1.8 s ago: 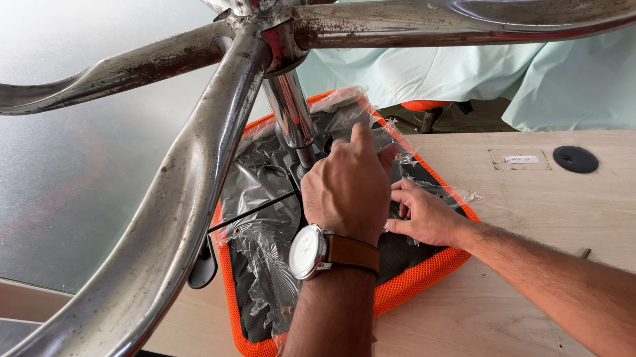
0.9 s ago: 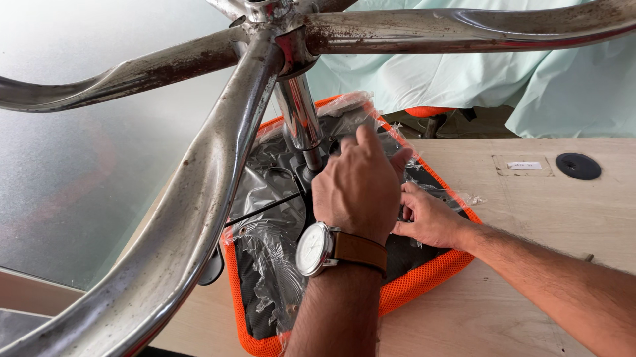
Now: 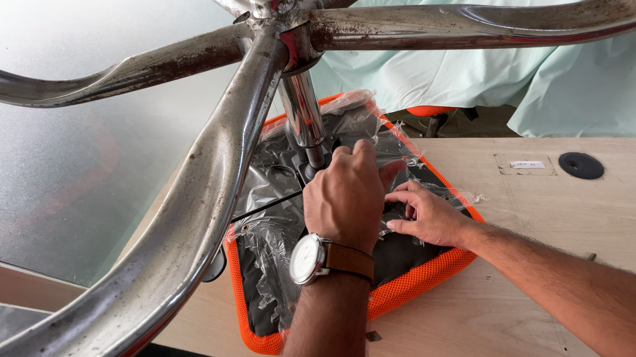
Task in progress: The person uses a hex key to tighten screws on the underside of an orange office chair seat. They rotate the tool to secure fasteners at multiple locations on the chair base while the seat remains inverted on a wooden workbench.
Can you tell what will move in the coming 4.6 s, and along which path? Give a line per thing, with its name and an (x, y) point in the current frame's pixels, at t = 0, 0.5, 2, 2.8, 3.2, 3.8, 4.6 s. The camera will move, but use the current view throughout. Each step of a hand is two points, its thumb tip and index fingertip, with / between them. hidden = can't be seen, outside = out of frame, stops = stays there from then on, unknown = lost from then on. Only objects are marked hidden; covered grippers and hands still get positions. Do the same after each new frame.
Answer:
left hand: (397, 168)/(363, 161) (403, 164)/(365, 169) (400, 175)/(354, 161) (396, 169)/(350, 154) (391, 165)/(353, 162) (414, 145)/(396, 131) (398, 151)/(395, 162)
right hand: (389, 228)/(386, 202) (391, 227)/(385, 201) (386, 225)/(388, 211) (385, 225)/(388, 212) (389, 224)/(387, 201) (383, 215)/(392, 178) (382, 221)/(389, 190)

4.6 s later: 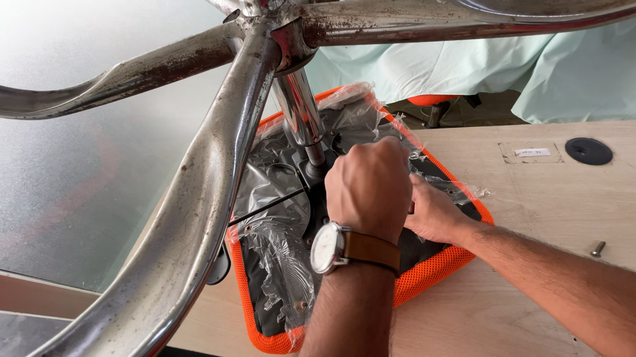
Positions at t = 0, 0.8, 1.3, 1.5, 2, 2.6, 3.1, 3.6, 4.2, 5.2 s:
black-handled screwdriver: hidden hidden (375, 158) (376, 162) (368, 169) (357, 173) (357, 169) (370, 159) (371, 157) (372, 166)
left hand: (397, 150)/(395, 161) (391, 154)/(370, 138) (391, 167)/(365, 147) (389, 173)/(369, 163) (381, 177)/(358, 170) (371, 180)/(350, 170) (369, 176)/(345, 168) (381, 167)/(358, 162) (382, 166)/(360, 163) (384, 176)/(363, 168)
right hand: (385, 219)/(391, 186) (392, 199)/(399, 191) (390, 205)/(399, 199) (394, 202)/(399, 198) (387, 203)/(395, 196) (383, 206)/(390, 190) (390, 206)/(394, 198) (396, 195)/(404, 192) (388, 199)/(401, 195) (443, 224)/(439, 210)

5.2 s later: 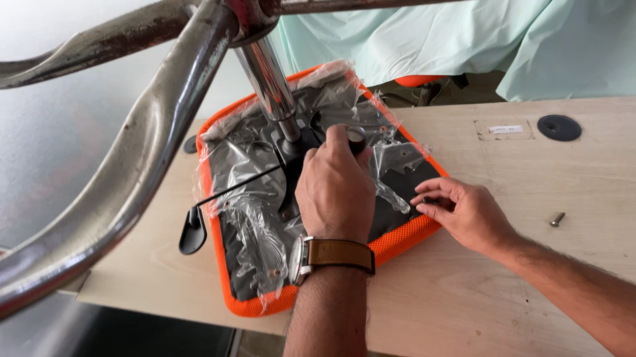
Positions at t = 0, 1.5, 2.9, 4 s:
black-handled screwdriver: (355, 142) (393, 166) (395, 160) (388, 162)
left hand: (366, 152)/(346, 144) (410, 173)/(386, 163) (412, 164)/(388, 156) (409, 167)/(387, 159)
right hand: (423, 207)/(420, 193) (430, 209)/(430, 203) (428, 206)/(423, 198) (431, 207)/(423, 200)

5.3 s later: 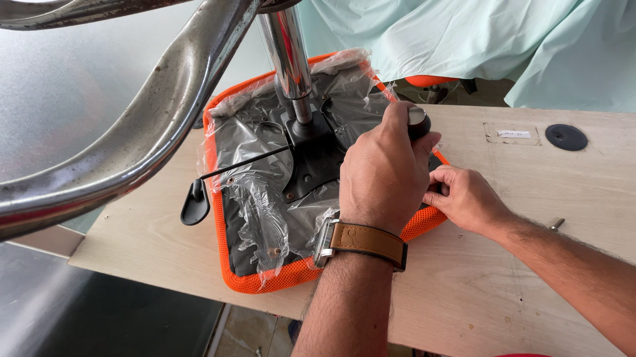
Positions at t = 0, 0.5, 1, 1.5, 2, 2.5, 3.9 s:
black-handled screwdriver: (417, 123) (428, 115) (429, 111) hidden hidden hidden (430, 104)
left hand: (435, 133)/(408, 117) (444, 128)/(416, 115) (439, 124)/(413, 86) (440, 90)/(436, 64) (447, 108)/(456, 66) (451, 110)/(455, 55) (447, 109)/(436, 79)
right hand: (422, 196)/(427, 194) (421, 195)/(426, 192) (422, 194)/(425, 189) (421, 199)/(420, 191) (423, 198)/(429, 200) (427, 200)/(434, 193) (415, 200)/(414, 191)

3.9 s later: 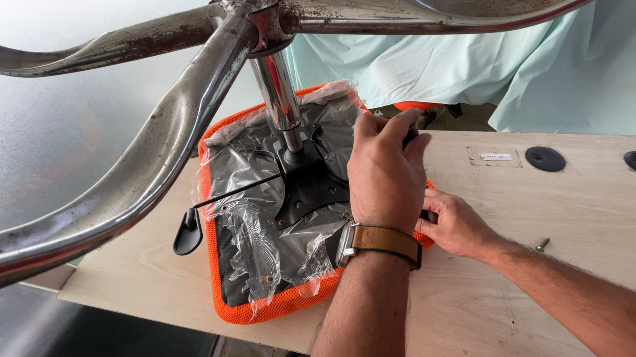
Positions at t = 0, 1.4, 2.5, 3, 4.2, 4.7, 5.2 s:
black-handled screwdriver: (410, 135) (402, 136) (410, 130) (414, 137) (329, 268) (330, 258) (329, 257)
left hand: (426, 140)/(414, 112) (413, 139)/(404, 108) (411, 154)/(411, 103) (421, 142)/(404, 95) (404, 211)/(408, 207) (412, 218)/(405, 205) (410, 212)/(404, 206)
right hand: (405, 222)/(403, 213) (417, 199)/(411, 186) (424, 229)/(423, 229) (421, 217)/(425, 219) (417, 229)/(418, 207) (415, 227)/(418, 204) (417, 223)/(416, 205)

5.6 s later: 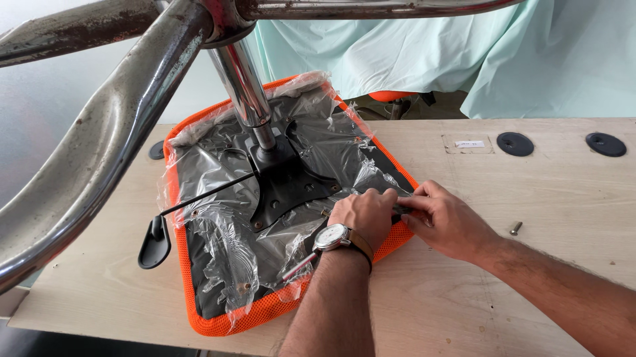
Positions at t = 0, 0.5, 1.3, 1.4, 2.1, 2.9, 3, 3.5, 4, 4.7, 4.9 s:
black-handled screwdriver: (308, 260) (307, 261) (302, 267) (301, 268) (300, 263) (338, 166) (343, 154) (346, 110) (363, 113) (395, 118) (393, 116)
left hand: (390, 206)/(385, 206) (385, 205)/(377, 212) (387, 189)/(373, 201) (384, 181)/(371, 192) (384, 210)/(379, 202) (388, 211)/(369, 182) (382, 193)/(358, 156) (349, 116)/(337, 85) (366, 119)/(354, 84) (410, 117)/(387, 84) (402, 116)/(390, 89)
right hand: (403, 220)/(395, 201) (402, 222)/(396, 209) (404, 211)/(407, 209) (403, 211)/(407, 211) (394, 233)/(393, 228) (391, 215)/(387, 198) (389, 215)/(386, 203) (388, 214)/(386, 209) (390, 215)/(391, 211) stops

